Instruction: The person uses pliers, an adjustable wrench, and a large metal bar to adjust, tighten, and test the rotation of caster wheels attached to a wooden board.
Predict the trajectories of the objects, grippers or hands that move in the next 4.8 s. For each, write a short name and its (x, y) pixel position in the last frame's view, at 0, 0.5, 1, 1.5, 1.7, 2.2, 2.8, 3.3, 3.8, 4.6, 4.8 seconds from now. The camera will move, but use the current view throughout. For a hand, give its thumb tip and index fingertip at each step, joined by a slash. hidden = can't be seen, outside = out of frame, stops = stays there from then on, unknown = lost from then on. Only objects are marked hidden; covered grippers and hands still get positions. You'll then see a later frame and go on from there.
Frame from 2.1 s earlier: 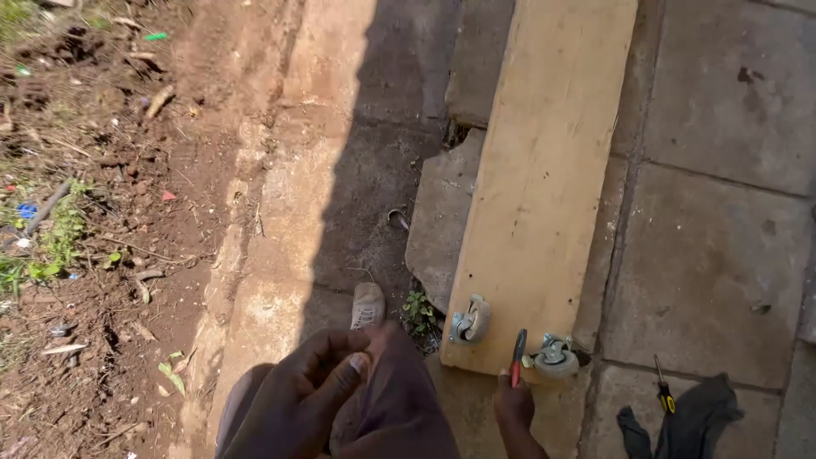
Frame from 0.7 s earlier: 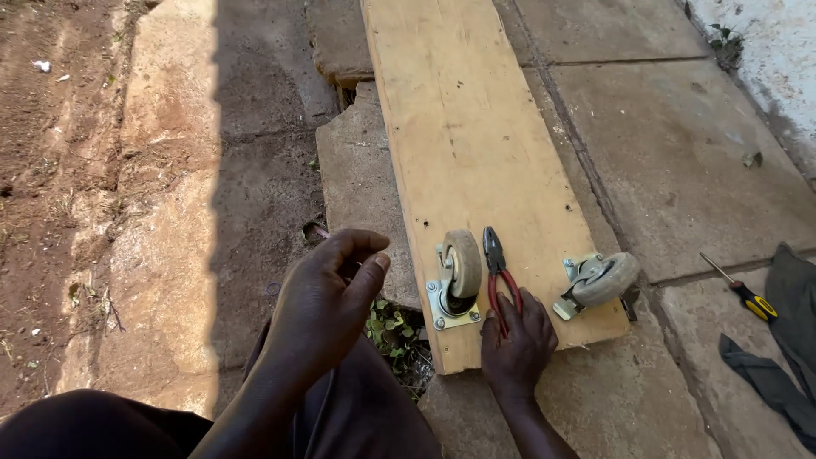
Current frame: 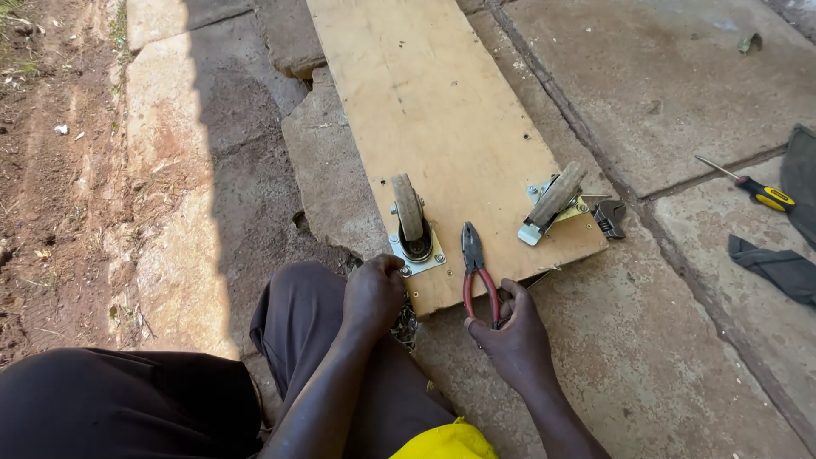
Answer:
red-handled pliers: (476, 270) (477, 276) (470, 277) (471, 288) (466, 302) (468, 281) (467, 277) (416, 270) (405, 255) (393, 245) (394, 234)
swivel caster wheel: (408, 210) (408, 210) (408, 210) (438, 212) (440, 218) (428, 208) (407, 207) stops
thin piece of white wire: hidden hidden (375, 256) hidden hidden hidden (383, 232) (383, 242) (383, 254) hidden hidden
left hand: (392, 272)/(402, 264) (408, 272)/(405, 272) (388, 246)/(389, 238) (433, 220)/(437, 191) (421, 228)/(434, 203) (427, 227)/(417, 199) (393, 234)/(383, 196) (376, 216)/(394, 227) (404, 244)/(398, 257) (384, 235)/(385, 268) (376, 251)/(403, 252)
right hand: (468, 320)/(503, 282) (484, 306)/(489, 300) (470, 311)/(458, 317) (475, 318)/(464, 327) (479, 340)/(459, 340) (465, 333)/(449, 322) (462, 323)/(455, 301) (411, 310)/(403, 299) (387, 285)/(397, 253) (367, 286)/(363, 254) (372, 274)/(369, 241)

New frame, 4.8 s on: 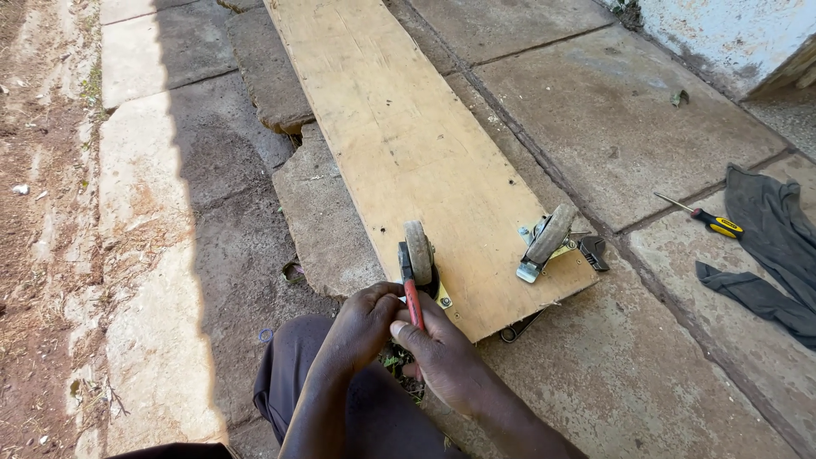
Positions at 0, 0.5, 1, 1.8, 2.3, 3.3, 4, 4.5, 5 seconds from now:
red-handled pliers: (409, 283) (418, 283) (415, 302) (512, 413) stops
adjustable wrench: (590, 254) (590, 254) (590, 254) (590, 254) (562, 293) (587, 305) (569, 368) (477, 356) (469, 329)
left hand: (390, 301)/(413, 300) (419, 302)/(423, 266) (407, 295)/(410, 281) (442, 279)/(414, 245) (464, 361)/(405, 285) (441, 351)/(423, 281) (439, 322)/(420, 297) (436, 291)/(451, 299) (444, 295)/(467, 298)
right hand: (394, 324)/(383, 291) (398, 290)/(392, 294) (410, 325)/(393, 305) (547, 350)/(548, 355) (534, 293)/(548, 307) (571, 315)/(582, 329) (583, 386)/(552, 383) (481, 364)/(467, 353) (467, 336)/(474, 358)

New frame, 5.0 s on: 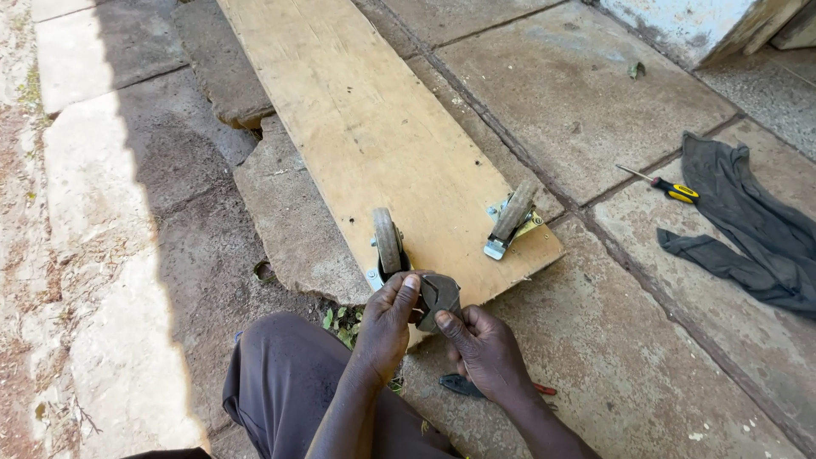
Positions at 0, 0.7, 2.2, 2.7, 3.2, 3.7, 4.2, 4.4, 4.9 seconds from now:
adjustable wrench: (441, 310) (440, 317) (506, 299) (497, 302) (478, 304) (498, 257) (465, 271) (483, 315) (446, 328)
swivel caster wheel: (388, 241) (388, 241) (387, 240) (384, 244) (380, 245) (369, 258) (415, 279) (418, 276) (422, 272)
thin piece of white wire: (416, 310) (430, 295) hidden hidden hidden hidden (407, 309) (397, 298) hidden
left hand: (413, 277)/(437, 279) (420, 283)/(422, 306) (390, 255)/(370, 236) (397, 259)/(369, 243) (374, 263)/(364, 248) (351, 262)/(348, 233) (407, 325)/(408, 304) (396, 307)/(403, 293) (423, 341)/(420, 353)
right hand: (440, 317)/(448, 338) (441, 313)/(451, 347) (438, 255)/(454, 271) (426, 257)/(446, 269) (423, 266)/(430, 262) (433, 244)/(430, 242) (460, 278)/(451, 277) (480, 334)/(469, 329) (451, 344)/(444, 321)

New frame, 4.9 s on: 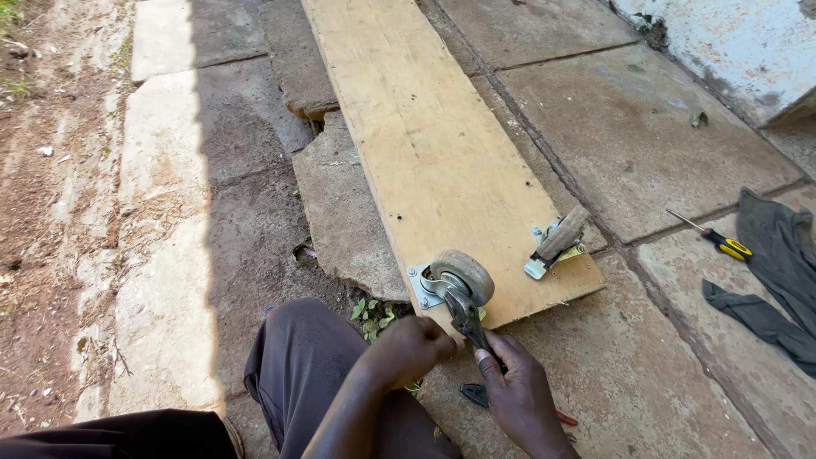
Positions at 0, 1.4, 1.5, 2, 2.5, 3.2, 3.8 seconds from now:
adjustable wrench: (477, 334) (400, 286) (400, 289) (404, 293) (400, 290) (400, 288) (349, 375)
swivel caster wheel: (462, 277) (435, 283) (437, 283) (435, 282) (439, 281) (442, 277) (448, 275)
left hand: (454, 341)/(447, 353) (408, 298)/(407, 301) (407, 299)/(407, 298) (399, 312)/(398, 278) (382, 277)/(408, 286) (391, 267)/(405, 280) (394, 269)/(404, 306)
right hand: (480, 350)/(474, 328) (429, 319)/(446, 299) (427, 321)/(455, 292) (428, 315)/(443, 268) (448, 291)/(452, 283) (451, 292)/(455, 283) (455, 292)/(457, 282)

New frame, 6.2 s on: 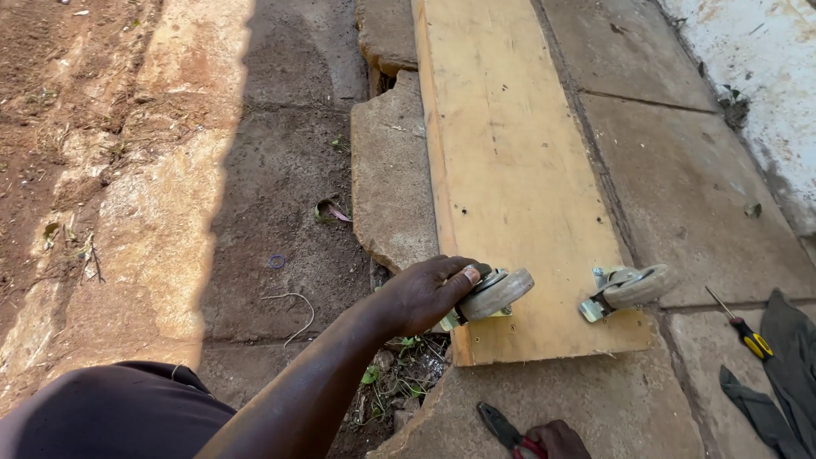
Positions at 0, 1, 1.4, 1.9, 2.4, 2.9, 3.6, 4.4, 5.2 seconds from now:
red-handled pliers: (515, 440) (493, 365) (511, 356) (503, 345) (489, 347) (488, 340) (476, 341) (475, 336) (471, 350)
adjustable wrench: (474, 280) (462, 290) (462, 294) (466, 293) (465, 295) (463, 289) (470, 278) (465, 283) (468, 288)
left hand: (474, 265)/(484, 269) (488, 323)/(474, 274) (479, 335)/(473, 276) (456, 330)/(472, 274) (445, 322)/(471, 278) (442, 316)/(472, 276) (449, 306)/(475, 271) (436, 315)/(477, 271) (440, 317)/(481, 274)
right hand: (509, 458)/(523, 440) (486, 404)/(474, 370) (513, 380)/(479, 365) (488, 366)/(482, 358) (460, 364)/(453, 357) (459, 365)/(452, 354) (422, 383)/(475, 336) (431, 344)/(430, 351) (417, 360)/(425, 357)

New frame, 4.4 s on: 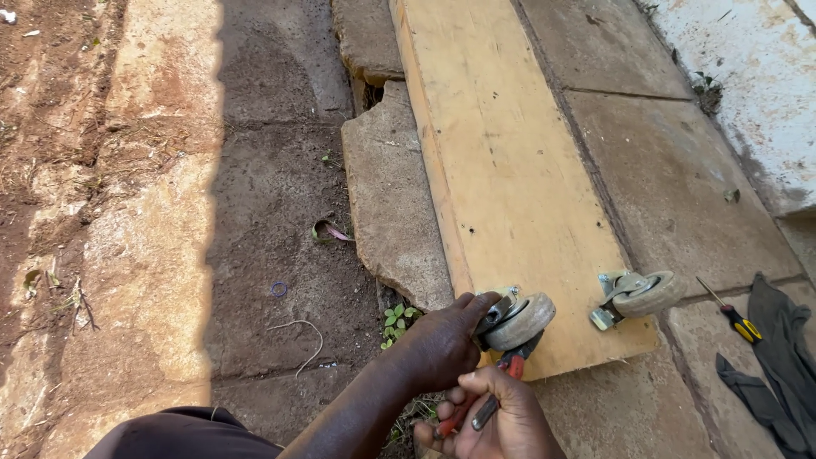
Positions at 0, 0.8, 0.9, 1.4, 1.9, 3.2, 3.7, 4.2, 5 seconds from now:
red-handled pliers: (507, 366) (501, 375) (504, 375) (547, 376) (591, 389) (628, 382) (626, 380) (616, 383) (632, 378)
adjustable wrench: (493, 314) (497, 318) (504, 316) (537, 317) (551, 389) (575, 411) (583, 416) (573, 430) (577, 399)
swivel caster wheel: (519, 321) (523, 324) (529, 324) (570, 315) (597, 330) (612, 328) (610, 331) (599, 329) (602, 325)
long wooden board with casters: (497, 140) (497, 140) (497, 140) (516, 135) (515, 134) (553, 136) (548, 135) (537, 139) (528, 148)
left hand: (468, 348)/(504, 300) (472, 349)/(507, 302) (476, 349)/(512, 303) (510, 351)/(538, 296) (575, 371)/(565, 311) (576, 318)/(586, 348) (591, 322)/(587, 335) (592, 331)/(568, 322) (609, 351)/(569, 323)
right hand: (466, 377)/(465, 385) (450, 391)/(457, 387) (452, 389)/(458, 386) (504, 398)/(505, 378) (560, 413)/(556, 411) (620, 418)/(591, 392) (627, 425)/(596, 373) (602, 421)/(587, 413) (642, 425)/(608, 403)

